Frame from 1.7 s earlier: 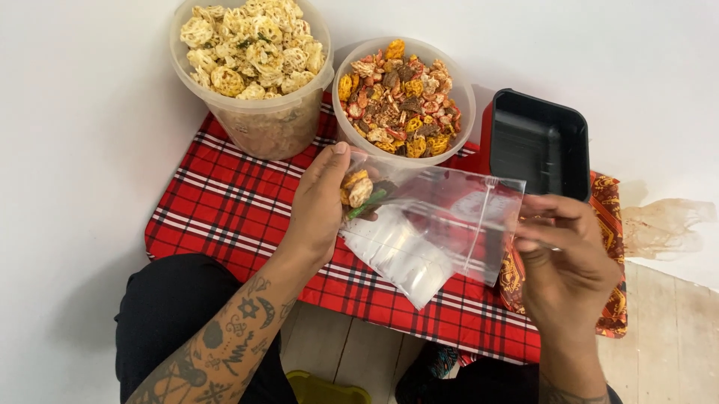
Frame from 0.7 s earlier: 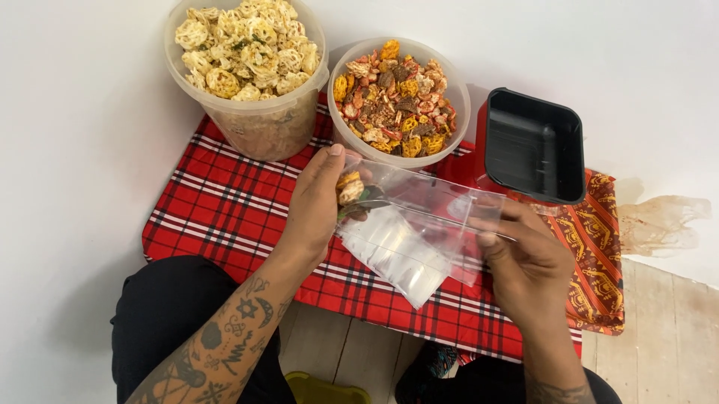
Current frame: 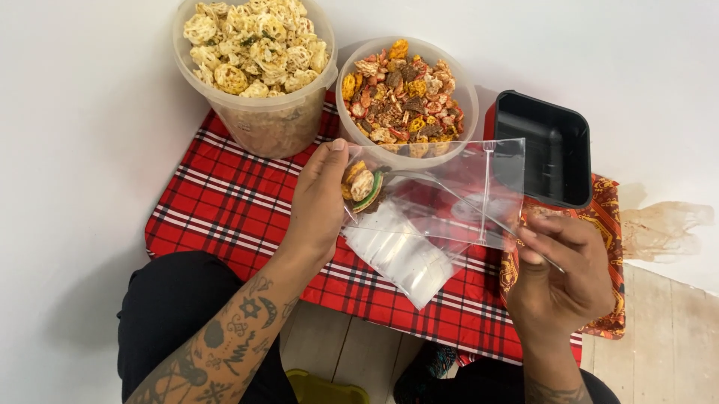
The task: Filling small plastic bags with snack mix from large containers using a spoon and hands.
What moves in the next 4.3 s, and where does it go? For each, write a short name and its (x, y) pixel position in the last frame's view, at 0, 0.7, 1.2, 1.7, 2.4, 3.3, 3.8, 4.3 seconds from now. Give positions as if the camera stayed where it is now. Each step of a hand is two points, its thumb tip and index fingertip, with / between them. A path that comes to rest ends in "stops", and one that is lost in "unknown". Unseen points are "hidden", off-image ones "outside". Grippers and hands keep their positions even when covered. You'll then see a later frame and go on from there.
clear zip bag with snack mix: (433, 191) (425, 196) (427, 199) (405, 197) (325, 153) (354, 166) (396, 198) (413, 221)
metal spoon: (470, 204) (453, 197) (456, 200) (432, 220) (489, 161) (496, 142) (490, 210) (468, 222)
left hand: (337, 147)/(360, 153) (335, 148)/(358, 155) (378, 158)/(343, 141) (399, 230)/(405, 165) (333, 184)/(307, 113) (352, 207)/(336, 143) (391, 242)/(389, 180) (424, 259)/(417, 189)
right hand: (522, 235)/(526, 232) (499, 227)/(499, 213) (504, 226)/(505, 212) (457, 232)/(459, 222) (547, 162)/(542, 149) (540, 139)/(534, 135) (540, 209)/(529, 200) (503, 230)/(503, 216)

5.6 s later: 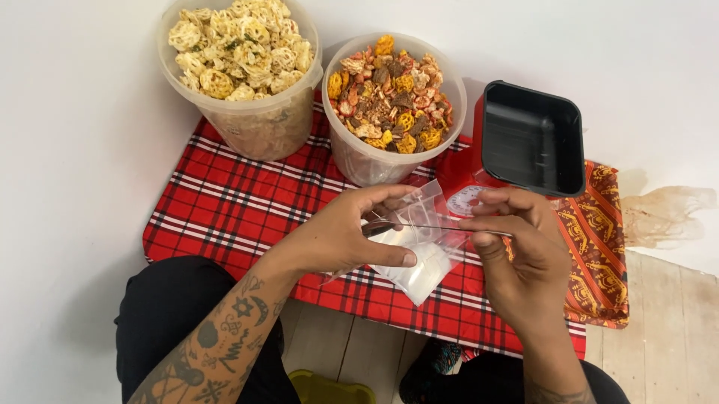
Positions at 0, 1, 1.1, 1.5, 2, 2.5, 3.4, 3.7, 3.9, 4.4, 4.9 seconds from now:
clear zip bag with snack mix: (402, 221) (401, 218) (403, 216) (402, 204) (402, 205) (401, 208) (382, 201) (379, 203) (377, 201) (372, 195) (371, 197)
metal spoon: (436, 228) (444, 230) (440, 231) (443, 213) (440, 221) (452, 230) (461, 210) (453, 217) (446, 219) (438, 213) (425, 212)
left hand: (407, 266)/(414, 194) (407, 264)/(411, 195) (406, 260)/(410, 191) (400, 235)/(404, 180) (403, 239)/(404, 173) (412, 249)/(409, 174) (404, 227)/(388, 158) (397, 228)/(387, 157) (397, 225)/(382, 153) (396, 220)/(382, 150) (393, 218)/(374, 153)
right hand: (467, 234)/(463, 227) (485, 225)/(479, 213) (483, 228)/(462, 209) (493, 215)/(487, 204) (496, 210)/(463, 211) (462, 251)/(485, 225) (507, 214)/(509, 205) (487, 213)/(463, 214) (486, 215)/(462, 216) (490, 214)/(464, 210) (473, 218)/(447, 210)

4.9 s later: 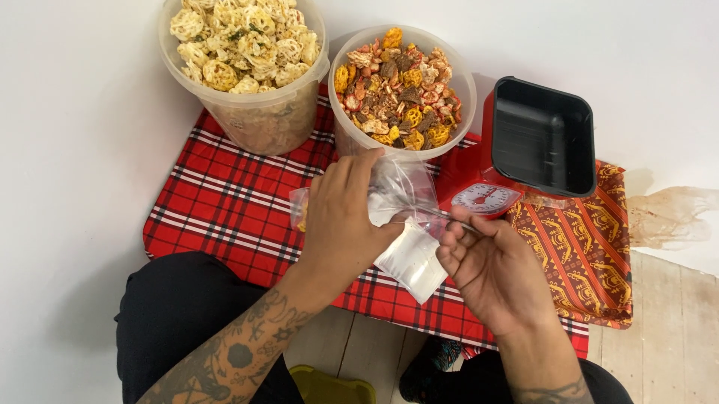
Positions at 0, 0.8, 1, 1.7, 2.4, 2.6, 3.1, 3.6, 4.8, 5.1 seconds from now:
clear zip bag with snack mix: (379, 195) (362, 183) (354, 171) (345, 162) (345, 159) (345, 161) (352, 164) (363, 179) (406, 226) (411, 220)
metal spoon: (433, 211) (520, 205) (499, 162) (456, 123) (428, 118) (433, 119) (472, 138) (491, 187) (465, 216) (445, 216)
left hand: (400, 217)/(383, 151) (365, 208)/(356, 148) (359, 199)/(343, 140) (353, 196)/(328, 132) (353, 198)/(325, 135) (350, 199)/(325, 135) (354, 201)/(331, 140) (362, 210)/(352, 153) (418, 260)/(423, 204) (429, 273)/(426, 194)
right hand: (481, 217)/(454, 209) (574, 193)/(561, 214) (540, 167)/(511, 161) (486, 114)/(460, 112) (449, 112)/(430, 111) (458, 110)/(437, 110) (509, 132)/(481, 127) (532, 180)/(496, 179) (492, 217)/(499, 206) (466, 207)/(460, 200)

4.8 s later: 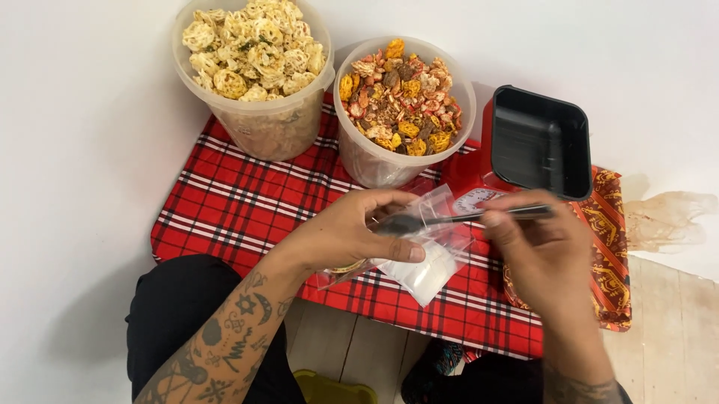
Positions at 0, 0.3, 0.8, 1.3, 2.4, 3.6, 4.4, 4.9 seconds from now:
clear zip bag with snack mix: (404, 228) (408, 222) (423, 208) (415, 191) (425, 190) (412, 183) (423, 184) (417, 203)
metal spoon: (461, 218) (442, 217) (467, 199) (461, 192) (470, 193) (446, 189) (461, 188) (454, 212)
left hand: (415, 259)/(421, 207) (426, 271)/(423, 197) (345, 159)/(371, 172) (334, 151)/(355, 161) (346, 154)/(369, 163) (337, 149)/(354, 157) (346, 154)/(366, 170) (428, 252)/(408, 162)
right hand: (486, 219)/(494, 208) (462, 209)/(456, 203) (501, 200)/(501, 191) (493, 214)/(498, 199) (507, 211)/(514, 209) (478, 226)/(473, 199) (505, 202)/(501, 190) (479, 217)/(473, 212)

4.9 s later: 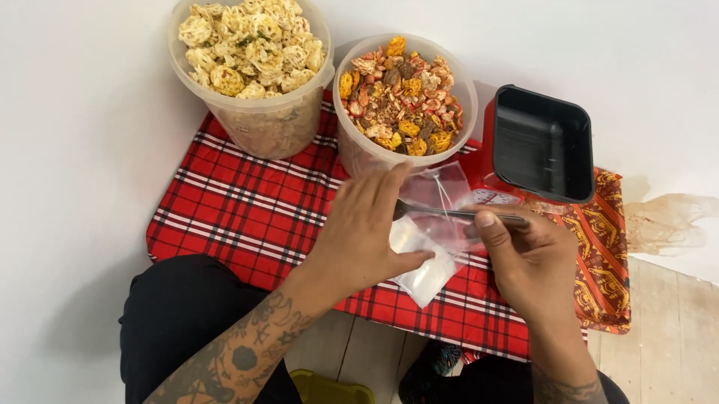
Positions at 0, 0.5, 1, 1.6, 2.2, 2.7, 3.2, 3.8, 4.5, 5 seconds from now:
clear zip bag with snack mix: (418, 204) (385, 188) (309, 131) (291, 123) (308, 126) (309, 126) (308, 137) (315, 141) stops
metal spoon: (455, 214) (496, 193) (494, 180) (415, 131) (487, 108) (453, 114) (440, 117) (447, 126) (425, 120) (436, 117)
left hand: (428, 254)/(409, 163) (383, 218)/(363, 160) (324, 178)/(283, 115) (308, 163)/(262, 106) (316, 170)/(270, 107) (320, 173)/(274, 110) (324, 177)/(281, 113) (328, 183)/(290, 116) stops
right hand: (481, 219)/(474, 215) (545, 201)/(534, 190) (541, 189)/(526, 181) (441, 136)/(443, 128) (514, 108)/(516, 102) (474, 112)/(471, 109) (466, 109)/(467, 106) (485, 113)/(479, 116) (447, 108)/(447, 108) (466, 105)/(465, 107)

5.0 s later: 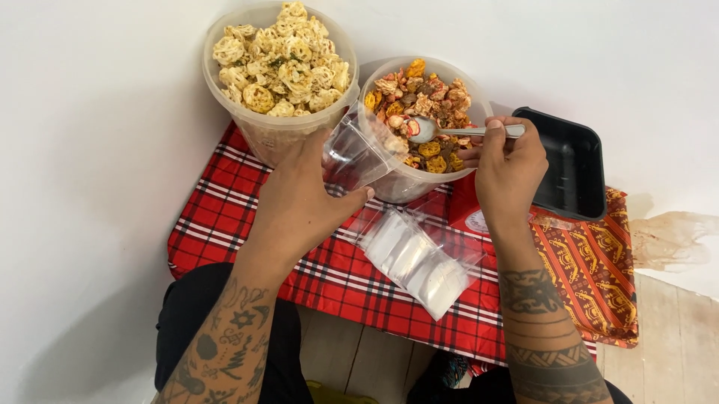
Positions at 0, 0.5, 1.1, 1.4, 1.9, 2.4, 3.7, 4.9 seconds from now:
clear zip bag with snack mix: (355, 154) (366, 160) (398, 198) (409, 211) (437, 233) (450, 207) (443, 198) (417, 195)
metal spoon: (464, 131) (512, 146) (526, 201) (506, 210) (464, 233) (502, 220) (485, 206) (454, 206)
left hand: (363, 197)/(329, 131) (363, 195)/(344, 144) (394, 235)/(393, 171) (409, 249)/(408, 186) (441, 271)/(440, 204) (363, 159)/(381, 166) (353, 165)/(374, 172) (346, 152)/(353, 161)
right hand: (495, 121)/(492, 122) (554, 136)/(549, 134) (578, 190)/(567, 188) (554, 198)/(543, 195) (495, 233)/(483, 219) (544, 233)/(545, 223) (549, 235)/(550, 240) (474, 240)/(480, 223)

